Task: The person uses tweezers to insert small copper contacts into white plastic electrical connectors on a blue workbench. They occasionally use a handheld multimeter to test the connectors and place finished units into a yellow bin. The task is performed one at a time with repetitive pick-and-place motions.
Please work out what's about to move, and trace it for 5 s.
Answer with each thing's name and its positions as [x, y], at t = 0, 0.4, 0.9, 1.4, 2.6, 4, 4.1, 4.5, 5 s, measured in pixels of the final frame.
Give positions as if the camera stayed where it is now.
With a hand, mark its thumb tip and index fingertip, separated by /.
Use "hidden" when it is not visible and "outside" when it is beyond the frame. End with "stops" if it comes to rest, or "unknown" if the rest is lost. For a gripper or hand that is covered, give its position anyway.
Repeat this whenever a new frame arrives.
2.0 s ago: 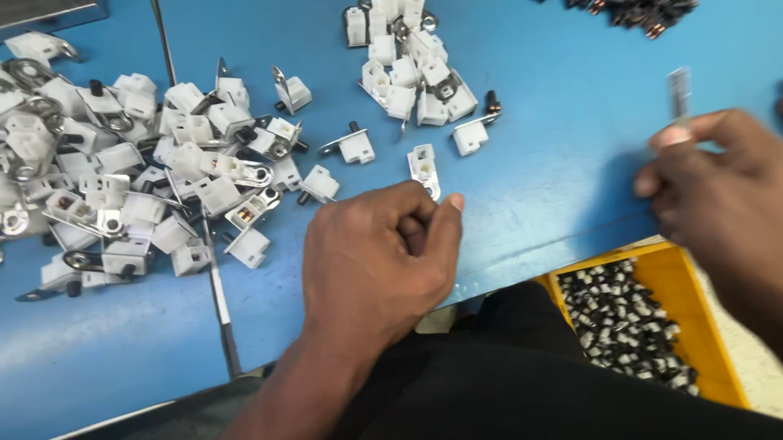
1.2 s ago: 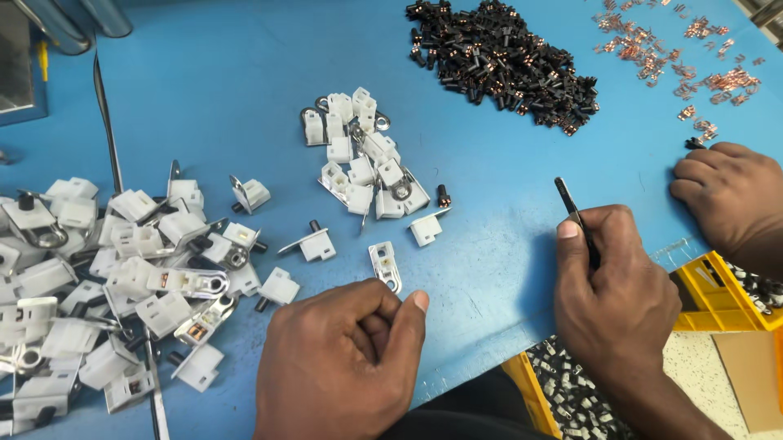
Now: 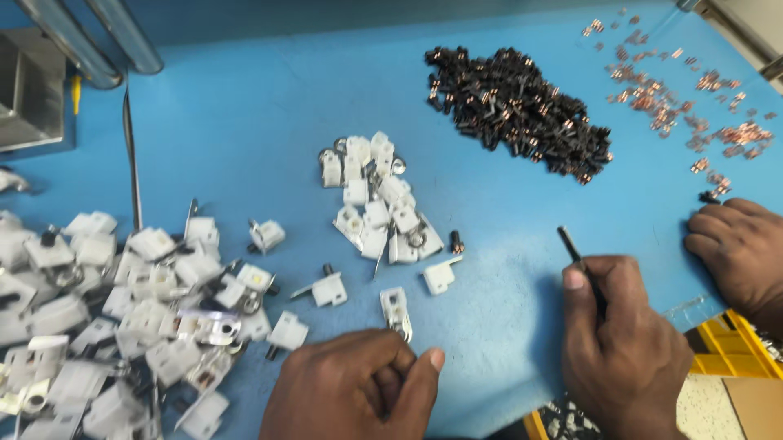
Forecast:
dark metal tweezers: [581, 266] [605, 247] [483, 229] [502, 232] [541, 204] [585, 231] [545, 231] [622, 162] [594, 134]
white connector with metal tab: [395, 310] [395, 310] [400, 304] [401, 313] [429, 313] [314, 233] [307, 228] stops
black plunger with copper contact: [456, 242] [456, 242] [457, 244] hidden [444, 327] hidden hidden hidden hidden
left hand: [432, 359]/[401, 396] [428, 354]/[402, 396] [418, 331]/[406, 289] [407, 331]/[394, 302] [462, 332]/[438, 309] [436, 237]/[402, 210] [541, 227]/[511, 225] [617, 135]/[611, 166] [602, 142]/[594, 168]
right hand: [574, 271]/[586, 270] [590, 261]/[598, 262] [471, 254]/[466, 225] [477, 260]/[484, 254] [530, 196]/[516, 187] [570, 232]/[558, 213] [552, 257]/[537, 206] [694, 157]/[710, 111] [682, 151]/[693, 131]

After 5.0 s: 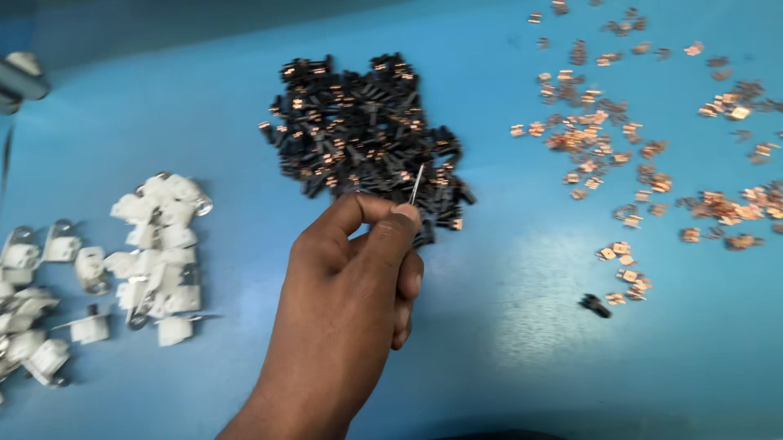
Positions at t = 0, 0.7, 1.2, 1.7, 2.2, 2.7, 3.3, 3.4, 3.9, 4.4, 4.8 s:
dark metal tweezers: [414, 198] [450, 247] [389, 294] [240, 342] [183, 352] [158, 335] [160, 330] [158, 328] [166, 333] [237, 320] [328, 306]
white and black Voltas remote control: hidden outside [557, 298] [352, 409] [352, 385] [332, 368] [218, 409] [223, 402] [267, 383] [325, 374] [420, 353]
left hand: [409, 214]/[415, 239] [445, 269]/[447, 285] [375, 325]/[386, 341] [219, 376]/[254, 374] [156, 380]/[192, 387] [132, 364]/[172, 370] [134, 359]/[176, 367] [134, 357]/[174, 367] [140, 362]/[182, 369] [219, 342]/[247, 364] [312, 335]/[331, 350]
right hand: [717, 190]/[756, 159] outside/[758, 233] [547, 306]/[507, 275] [346, 406]/[301, 382] [337, 377]/[327, 356] [314, 365]/[307, 349] [216, 404]/[190, 384] [223, 398]/[193, 383] [259, 387]/[245, 372] [326, 375]/[292, 365] [417, 356]/[382, 350]

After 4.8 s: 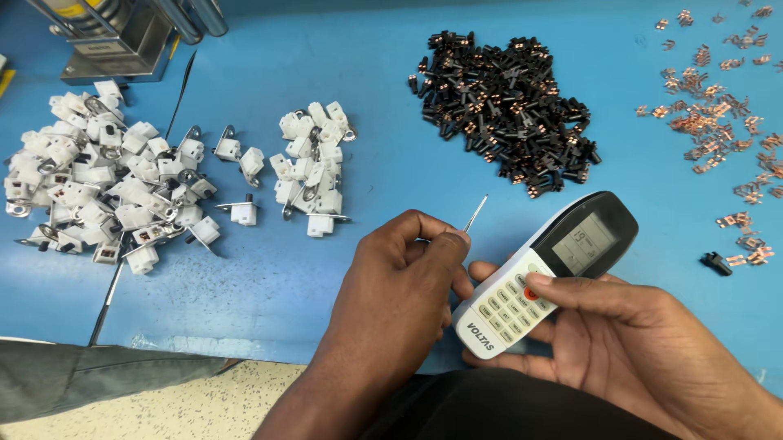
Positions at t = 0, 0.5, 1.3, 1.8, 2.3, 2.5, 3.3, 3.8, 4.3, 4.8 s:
dark metal tweezers: [475, 215] [541, 204] [485, 194] [313, 177] [210, 159] [223, 158] [261, 186] [456, 185] [461, 90] [451, 50]
white and black Voltas remote control: [546, 275] [607, 269] [543, 262] [403, 221] hidden hidden hidden hidden hidden hidden
left hand: [461, 234]/[461, 260] [531, 220]/[523, 248] [483, 214]/[483, 234] [333, 181]/[357, 218] [228, 129]/[276, 176] [196, 177]/[274, 197] [259, 204]/[263, 159] [268, 170]/[267, 146] [257, 191]/[276, 148] [314, 189]/[315, 142]
right hand: [548, 273]/[500, 276] [607, 267]/[545, 268] [542, 270]/[505, 260] [401, 209]/[386, 202] outside [390, 39]/outside [307, 79]/[319, 86] [465, 160]/[444, 173] [449, 126]/[460, 129] [433, 84]/[443, 84]

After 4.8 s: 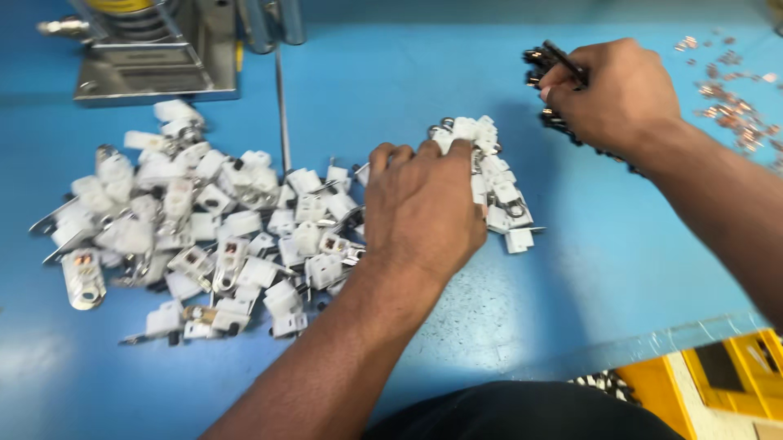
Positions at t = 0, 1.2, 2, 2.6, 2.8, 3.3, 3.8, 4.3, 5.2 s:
dark metal tweezers: [568, 65] [558, 218] [649, 229] outside [770, 159] [717, 143] [518, 92] [555, 114] [579, 54]
white connector with metal tab: hidden hidden [525, 232] [604, 226] [615, 244] [591, 236] hidden hidden hidden
black plunger with copper contact: hidden hidden hidden [621, 216] [631, 233] hidden hidden hidden hidden
left hand: [469, 206]/[459, 157] [428, 187]/[420, 166] [560, 246]/[549, 228] [646, 248]/[603, 228] [661, 263]/[613, 240] [631, 249]/[602, 235] [340, 220]/[331, 184] [539, 163]/[512, 144] [535, 171]/[520, 154]
right hand: [548, 95]/[547, 95] [585, 247]/[572, 235] [586, 236]/[584, 222] outside outside/[765, 94] [774, 97]/[732, 95] [513, 135]/[503, 113] [535, 171]/[526, 150] [562, 95]/[540, 112]

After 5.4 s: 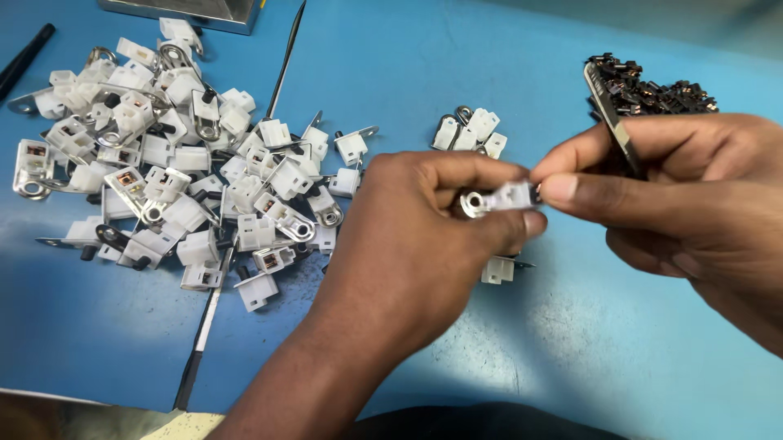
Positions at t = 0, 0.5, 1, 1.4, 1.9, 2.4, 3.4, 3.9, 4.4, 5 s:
dark metal tweezers: [614, 122] [646, 111] [627, 138] [613, 116] [593, 222] [612, 167] [622, 230] [640, 115] [654, 116] [631, 79]
white connector with metal tab: [502, 198] [507, 216] [511, 213] [339, 153] hidden hidden hidden hidden hidden hidden
white connector with metal tab: hidden hidden hidden hidden [476, 226] [496, 243] [484, 232] [495, 222] [443, 217] hidden
black plunger with copper contact: [538, 192] [535, 211] hidden hidden hidden hidden hidden hidden hidden hidden
black plunger with copper contact: hidden hidden hidden hidden hidden [516, 194] [511, 219] [516, 217] hidden hidden
left hand: [538, 224]/[527, 194] [541, 245]/[523, 222] [552, 223]/[541, 202] [341, 172]/[335, 136] [465, 242]/[450, 220] [493, 265]/[485, 236] [528, 253]/[483, 217] [527, 252]/[489, 196] [475, 222]/[449, 191] [363, 155]/[348, 99]
right hand: [588, 185]/[579, 188] [688, 63]/[648, 46] [690, 59]/[622, 73] [586, 139]/[602, 123] [564, 237]/[564, 220] [539, 197]/[537, 177] [546, 237]/[539, 219] [673, 68]/[637, 60] [659, 71]/[626, 58] [603, 108]/[617, 98]

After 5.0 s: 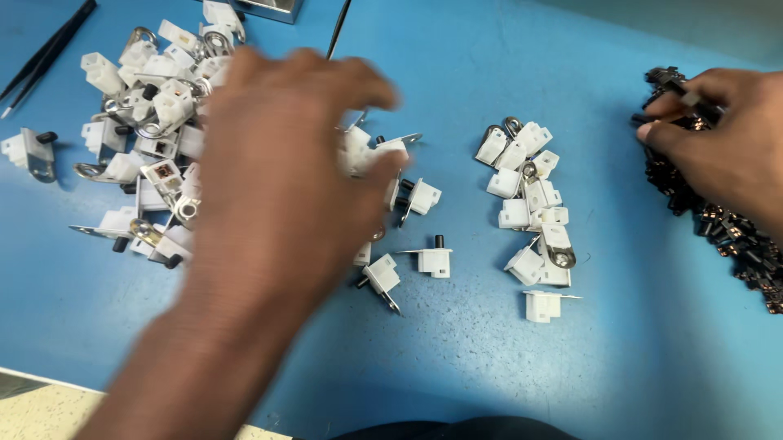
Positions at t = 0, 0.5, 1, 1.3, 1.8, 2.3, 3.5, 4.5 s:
dark metal tweezers: [691, 98] [670, 287] [739, 244] [771, 239] outside [753, 243] [709, 238] outside
white connector with metal tab: hidden hidden [539, 247] [588, 258] [566, 255] [593, 260] [317, 132] [317, 132]
white connector with metal tab: hidden hidden hidden hidden hidden hidden [527, 213] [574, 286]
black plunger with copper contact: hidden hidden [622, 250] [595, 230] [570, 249] hidden hidden hidden
black plunger with copper contact: hidden hidden hidden hidden hidden hidden [621, 243] [651, 250]
left hand: [406, 165]/[396, 105] [529, 291]/[533, 244] [544, 275]/[529, 234] [632, 289]/[595, 242] [599, 291]/[562, 238] [632, 302]/[583, 244] [509, 233]/[527, 194] [643, 309]/[580, 289]
right hand: [655, 126]/[672, 116] [616, 281]/[625, 255] [645, 241]/[643, 227] [645, 239]/[641, 223] [726, 195]/[674, 170] outside/[670, 147] [647, 253]/[643, 241] [691, 248]/[662, 238]

